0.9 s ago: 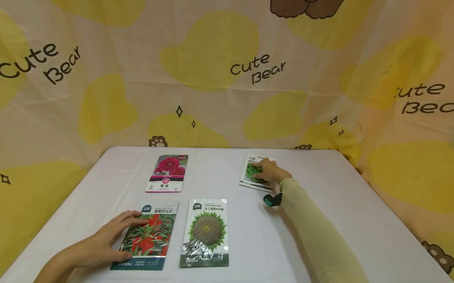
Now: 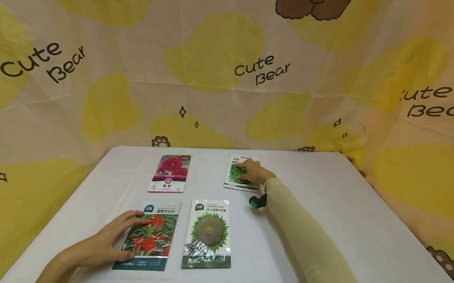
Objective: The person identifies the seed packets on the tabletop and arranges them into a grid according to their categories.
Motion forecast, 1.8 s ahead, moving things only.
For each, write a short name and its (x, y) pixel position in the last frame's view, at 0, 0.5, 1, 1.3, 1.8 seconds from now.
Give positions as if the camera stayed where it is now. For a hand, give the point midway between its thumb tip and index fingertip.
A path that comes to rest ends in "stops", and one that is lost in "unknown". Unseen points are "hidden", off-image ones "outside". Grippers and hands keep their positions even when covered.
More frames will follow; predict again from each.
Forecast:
white seed packet with green leafy vegetable: (242, 173) (231, 173) (222, 174) (216, 174) (213, 175)
right hand: (233, 171) (222, 172) (213, 173) (207, 173) (205, 173)

